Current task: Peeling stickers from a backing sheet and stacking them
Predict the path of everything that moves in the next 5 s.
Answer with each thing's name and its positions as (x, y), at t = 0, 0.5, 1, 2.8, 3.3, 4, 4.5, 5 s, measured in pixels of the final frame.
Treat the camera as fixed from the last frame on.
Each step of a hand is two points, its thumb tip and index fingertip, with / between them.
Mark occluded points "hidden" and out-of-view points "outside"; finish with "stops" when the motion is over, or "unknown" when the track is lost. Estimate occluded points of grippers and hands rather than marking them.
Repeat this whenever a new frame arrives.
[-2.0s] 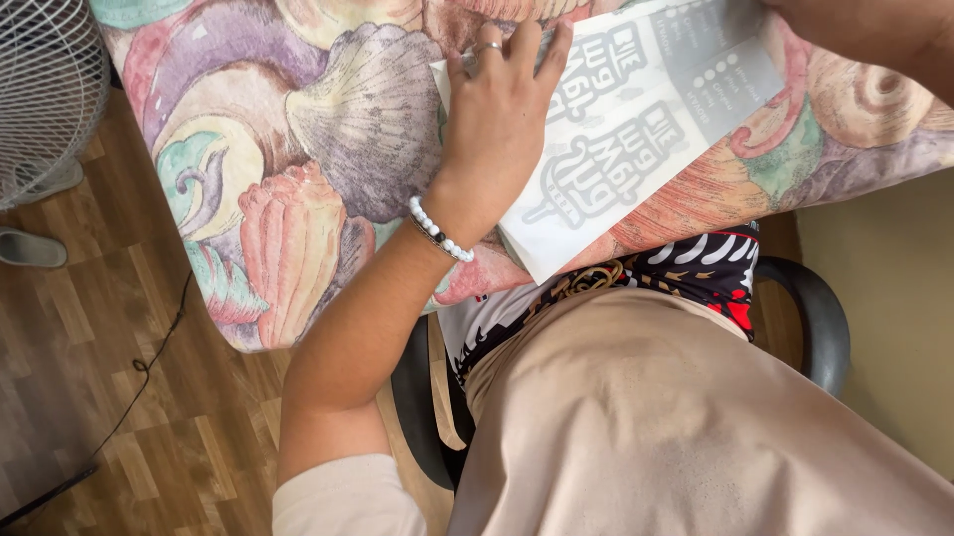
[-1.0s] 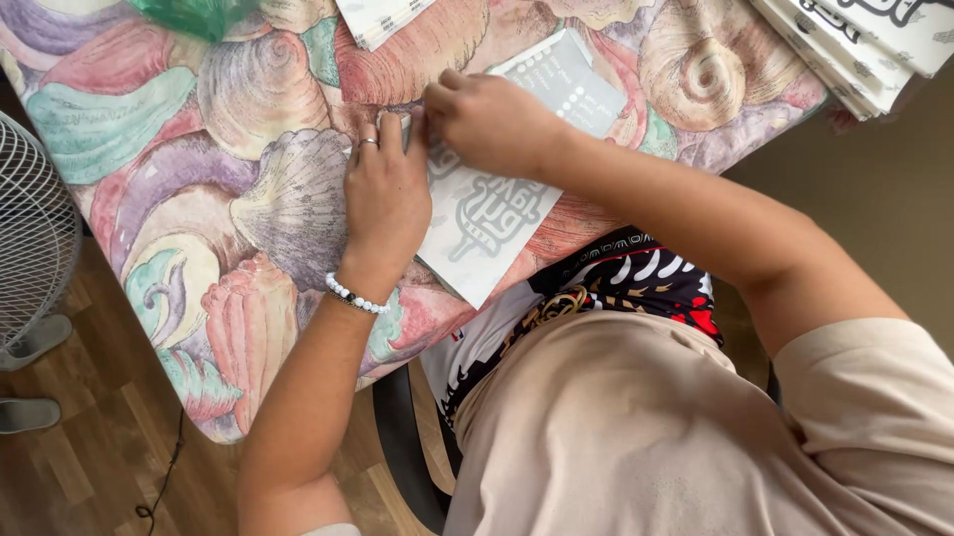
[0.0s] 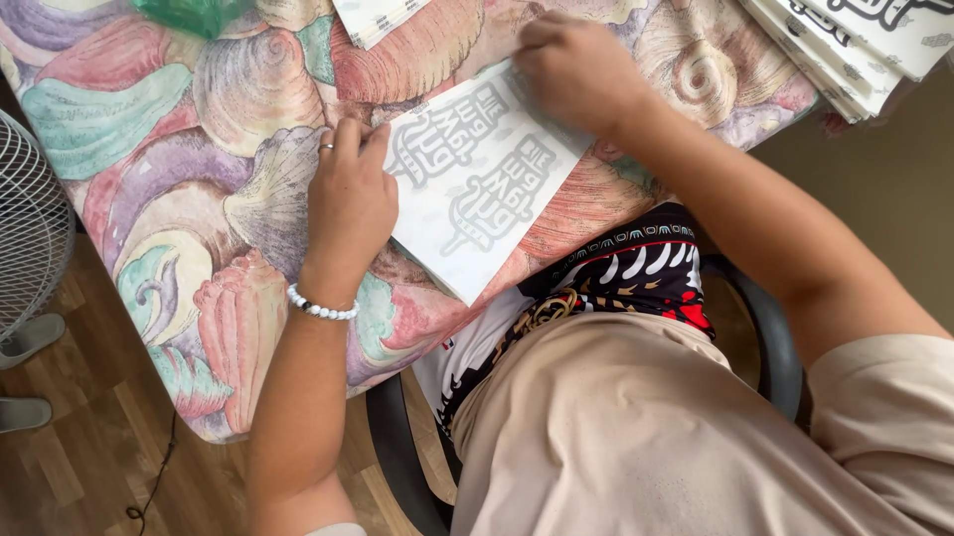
printed shawarma paper wrapper: (489, 167) (489, 170) (487, 164) (492, 89) (493, 126) (489, 148) (510, 154) (504, 162)
left hand: (375, 171)/(386, 127) (383, 172)/(393, 121) (426, 135)/(405, 124) (443, 163)/(441, 152) (382, 149)/(360, 116) (373, 192)/(380, 181) (425, 251)/(427, 238) (421, 251)/(426, 249)
right hand: (530, 70)/(529, 81) (423, 119)/(433, 132) (460, 105)/(474, 108) (524, 40)/(543, 16) unknown

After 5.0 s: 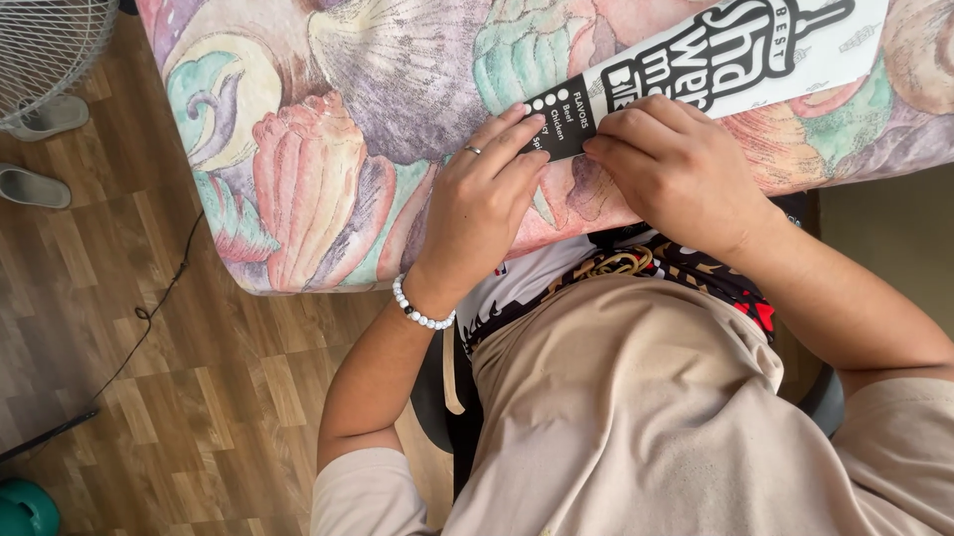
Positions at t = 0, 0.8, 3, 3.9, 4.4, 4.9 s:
printed shawarma paper wrapper: (693, 77) (692, 79) (678, 76) (676, 74) (682, 75) (670, 73)
left hand: (540, 161)/(544, 159) (534, 155)/(544, 160) (562, 156)/(613, 116) (565, 154)/(615, 129) (569, 157)/(635, 123) (559, 162)/(653, 118)
right hand: (599, 143)/(594, 144) (650, 133)/(644, 132) unknown

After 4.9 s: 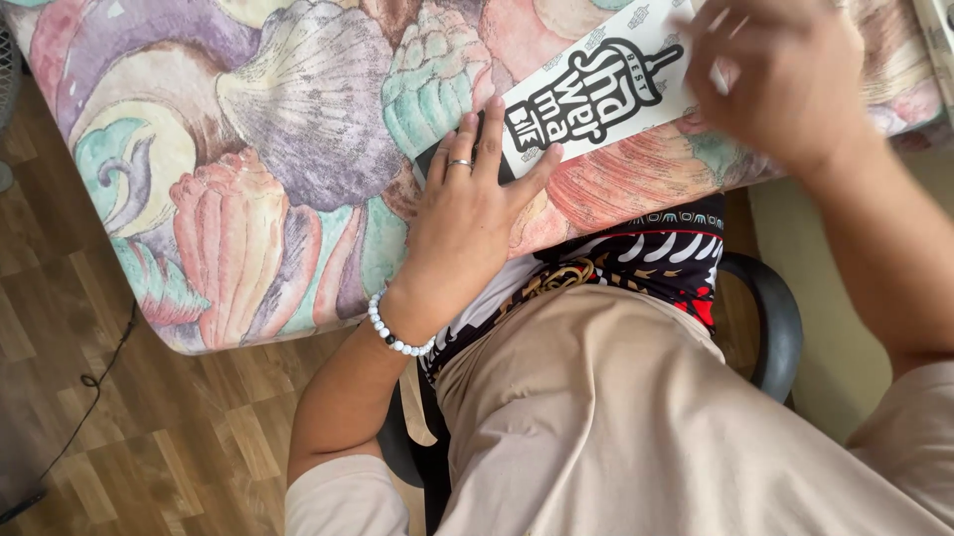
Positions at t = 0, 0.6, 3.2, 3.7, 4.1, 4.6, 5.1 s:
printed shawarma paper wrapper: (574, 101) (572, 102) outside stops
left hand: (481, 191)/(560, 145) (482, 140)/(481, 99) outside outside outside outside outside
right hand: (682, 30)/(704, 73) (688, 118)/(682, 129) unknown

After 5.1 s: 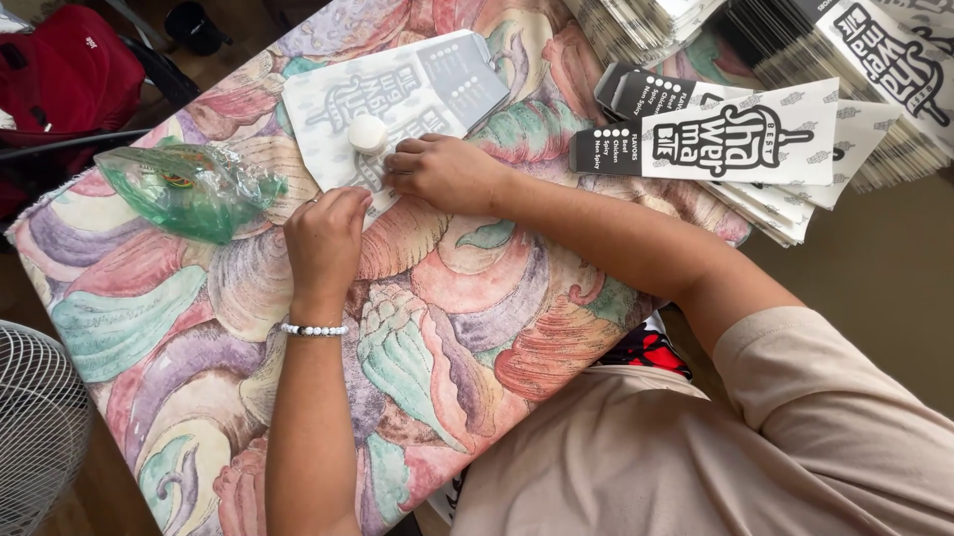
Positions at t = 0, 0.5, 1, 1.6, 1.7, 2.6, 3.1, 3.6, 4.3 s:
printed shawarma paper wrapper: (391, 110) (389, 115) (396, 108) (393, 111) (393, 110) (393, 111) (392, 115) (371, 101) (409, 175)
small round white paperweight: (367, 134) (367, 134) (367, 134) (367, 134) (367, 134) (367, 134) (377, 131) (397, 90) hidden
left hand: (370, 197)/(369, 196) (375, 202)/(344, 180) (359, 196)/(363, 198) (367, 199)/(328, 182) (370, 206)/(355, 197) (355, 198)/(341, 166) (353, 179)/(342, 188) (307, 131)/(297, 148) (336, 261)/(326, 271)
right hand: (395, 192)/(397, 184) (379, 141)/(375, 135) (381, 203)/(373, 189) (373, 157)/(373, 154) (373, 149)/(374, 146) (377, 181)/(378, 177) (363, 131)/(365, 121) (361, 134)/(380, 122) (449, 81)/(436, 98)

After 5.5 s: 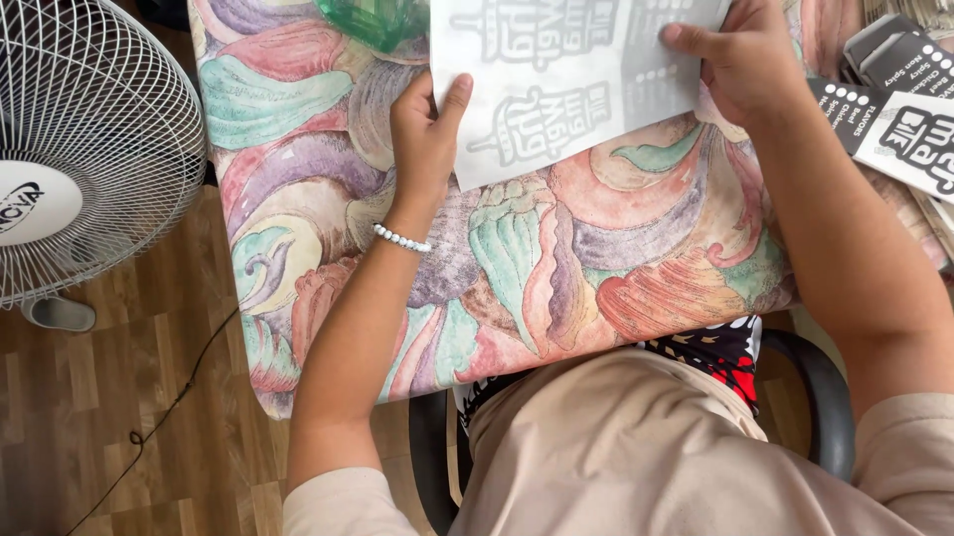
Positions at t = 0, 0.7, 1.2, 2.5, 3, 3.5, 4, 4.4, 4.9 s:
printed shawarma paper wrapper: (574, 71) (573, 56) (559, 68) (558, 53) (538, 46) (608, 175) (594, 219) stops
left hand: (467, 79)/(468, 86) (464, 81)/(468, 69) (464, 82)/(469, 80) (459, 83)/(461, 70) (457, 90)/(461, 76) (494, 233)/(496, 216) (490, 158)/(497, 151) (485, 161)/(488, 157) (481, 154)/(481, 157)
right hand: (664, 35)/outside (667, 39)/outside (656, 39)/(680, 7) (638, 51)/(656, 15) unknown

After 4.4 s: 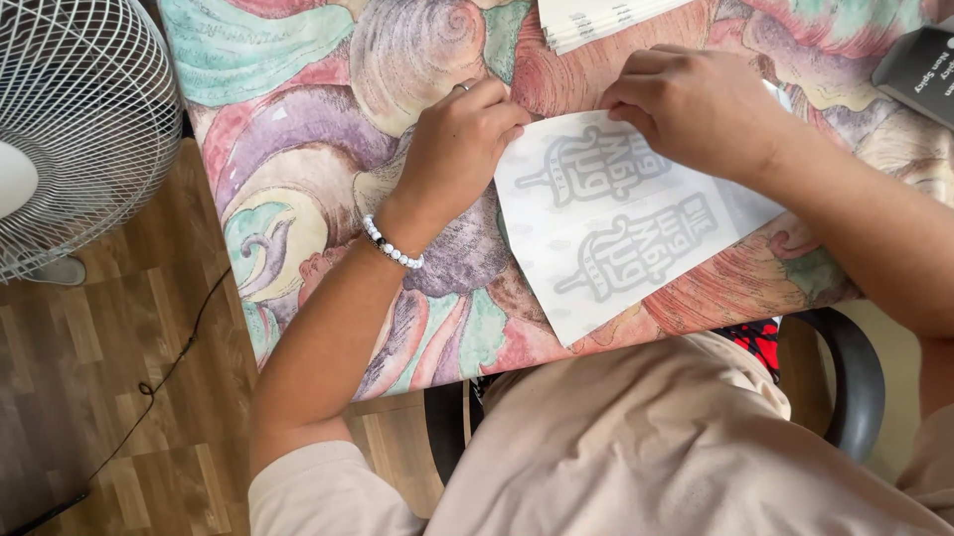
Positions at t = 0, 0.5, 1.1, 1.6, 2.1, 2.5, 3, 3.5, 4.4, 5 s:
left hand: (516, 129)/(520, 125) (513, 124)/(514, 128) (491, 130)/(516, 131) (514, 130)/(532, 125) (520, 135)/(533, 135) (510, 129)/(515, 148) (485, 135)/(471, 157) (533, 157)/(568, 121) (557, 166)/(590, 124) (560, 163)/(582, 118)
right hand: (614, 106)/(608, 105) (701, 82)/(689, 98) (715, 95)/(687, 98) (731, 105)/(661, 104) (722, 114)/(638, 119) (709, 100)/(591, 116) (708, 104)/(591, 115) (701, 108)/(594, 118) (791, 103)/(760, 106) (645, 133)/(656, 130)

